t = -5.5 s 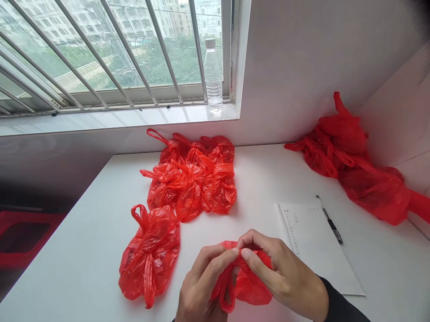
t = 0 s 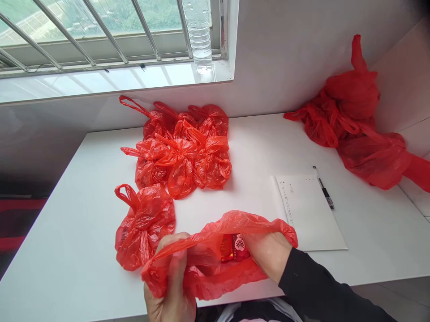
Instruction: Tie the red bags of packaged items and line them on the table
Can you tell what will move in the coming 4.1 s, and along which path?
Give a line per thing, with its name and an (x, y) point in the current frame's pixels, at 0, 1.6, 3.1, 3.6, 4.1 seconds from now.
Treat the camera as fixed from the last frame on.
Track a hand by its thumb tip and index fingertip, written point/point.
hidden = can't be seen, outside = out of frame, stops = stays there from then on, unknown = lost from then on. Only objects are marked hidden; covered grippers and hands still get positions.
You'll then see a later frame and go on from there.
red plastic bag of packaged items: (222, 257) (217, 263) hidden hidden (248, 257)
left hand: (183, 246)/(180, 241) (179, 243)/(169, 235) unknown

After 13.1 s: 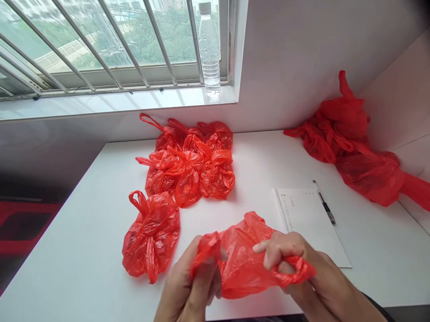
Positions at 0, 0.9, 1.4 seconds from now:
red plastic bag of packaged items: (247, 258) (243, 249) (230, 249)
right hand: (281, 266)/(266, 261) (245, 249)/(247, 250) (254, 264)/(252, 268)

